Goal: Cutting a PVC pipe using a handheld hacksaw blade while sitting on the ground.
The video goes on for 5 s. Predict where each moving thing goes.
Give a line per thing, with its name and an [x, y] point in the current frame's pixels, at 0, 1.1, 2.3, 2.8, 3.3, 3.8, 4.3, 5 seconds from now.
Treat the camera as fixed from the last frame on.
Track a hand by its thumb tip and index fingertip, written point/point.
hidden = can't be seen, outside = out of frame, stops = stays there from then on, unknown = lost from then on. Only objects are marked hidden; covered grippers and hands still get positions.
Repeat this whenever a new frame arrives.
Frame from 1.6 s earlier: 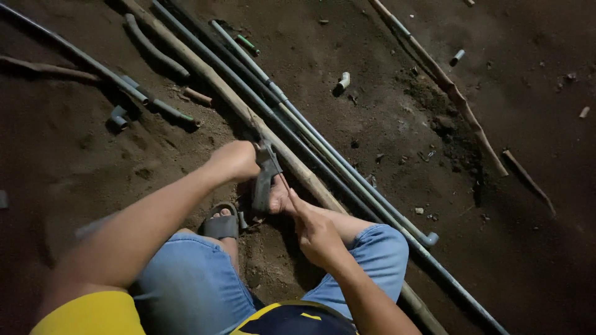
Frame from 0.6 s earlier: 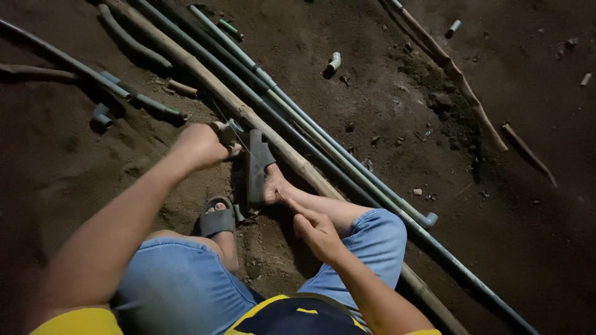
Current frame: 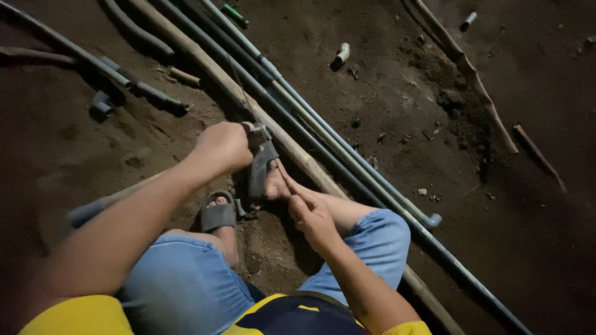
grey PVC pipe with blue-grey socket end: [156, 180] [182, 178] [161, 167] [155, 181] [164, 184] [163, 180] [165, 184] [171, 185]
thin hacksaw blade: [261, 132] [285, 125] [269, 149] [264, 160] [266, 147] [260, 155] [263, 158] [262, 161]
left hand: [245, 152]/[236, 152] [270, 159]/[262, 157] [246, 143]/[235, 145] [236, 150]/[228, 150] [247, 159]/[241, 160] [241, 152]/[228, 147] [245, 165]/[235, 160] [237, 169]/[236, 158]
right hand: [294, 196]/[284, 179] [301, 206]/[293, 199] [297, 214]/[284, 208] [291, 223]/[283, 204] [294, 209]/[286, 191] [290, 217]/[284, 197] [290, 212]/[282, 192] [287, 211]/[280, 193]

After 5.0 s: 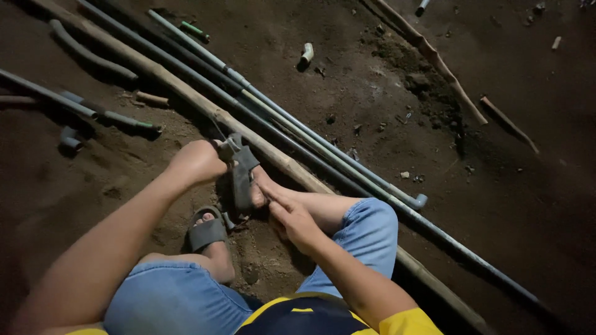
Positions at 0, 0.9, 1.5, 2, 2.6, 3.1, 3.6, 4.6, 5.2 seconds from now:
grey PVC pipe with blue-grey socket end: [151, 195] [127, 194] [132, 194] [128, 191] [137, 196] [140, 189] stops
thin hacksaw blade: [238, 156] [231, 144] [234, 124] [242, 145] [240, 136] [233, 153] [240, 160] [241, 152] [235, 138]
left hand: [216, 169]/[214, 158] [208, 146]/[202, 150] [230, 155]/[218, 156] [212, 139]/[205, 146] [223, 150]/[216, 161] [207, 151]/[204, 154] [214, 160]/[209, 164] [214, 151]/[209, 157] [217, 155]/[212, 160]
right hand: [271, 202]/[262, 185] [274, 199]/[262, 181] [276, 186]/[269, 166] [281, 198]/[273, 178] [278, 194]/[270, 174] [273, 211]/[263, 192] [275, 202]/[263, 192] [274, 203]/[264, 192] [266, 204]/[256, 204]

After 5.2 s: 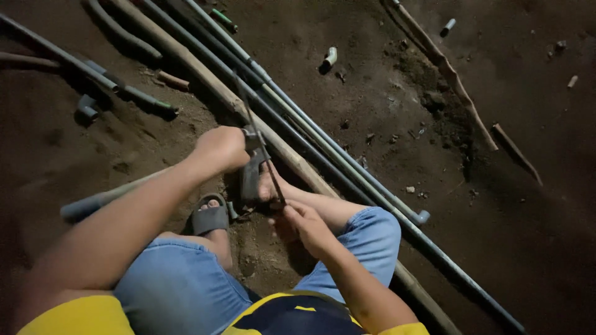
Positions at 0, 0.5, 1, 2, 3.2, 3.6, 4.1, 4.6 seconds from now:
thin hacksaw blade: [260, 140] [262, 139] [255, 157] [254, 143] [253, 155] [263, 143] [270, 136] [267, 132]
left hand: [238, 154]/[231, 157] [239, 157]/[236, 163] [226, 153]/[218, 158] [233, 161]/[227, 162] [226, 150]/[219, 155] [240, 154]/[233, 159] [248, 151]/[242, 158] [248, 152]/[242, 165]
right hand: [280, 208]/[270, 206] [282, 210]/[273, 207] [277, 226]/[270, 221] [277, 215]/[270, 212] [278, 227]/[271, 224] [280, 215]/[272, 215] [288, 206]/[280, 207] [289, 193]/[281, 189]

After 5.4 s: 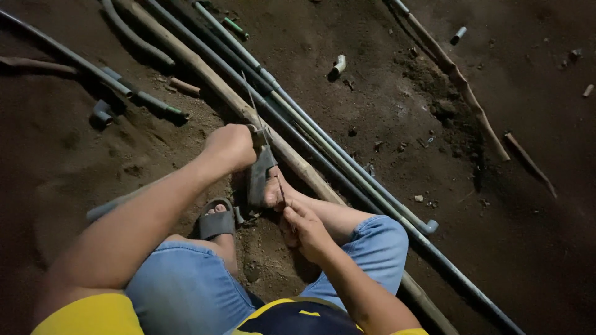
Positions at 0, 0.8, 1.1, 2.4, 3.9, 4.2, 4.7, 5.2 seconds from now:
thin hacksaw blade: [264, 138] [266, 151] [263, 158] [265, 154] [263, 153] [270, 140] [262, 147] [254, 141]
left hand: [246, 151]/[238, 154] [243, 160]/[234, 159] [239, 159]/[233, 161] [237, 153]/[229, 153] [241, 142]/[233, 143] [246, 150]/[240, 153] [235, 148]/[231, 152] [241, 163]/[229, 166]
right hand: [287, 207]/[278, 207] [288, 208]/[282, 212] [286, 211]/[284, 221] [288, 214]/[282, 217] [292, 208]/[291, 219] [294, 204]/[290, 216] [291, 206]/[290, 221] [282, 211]/[275, 197]

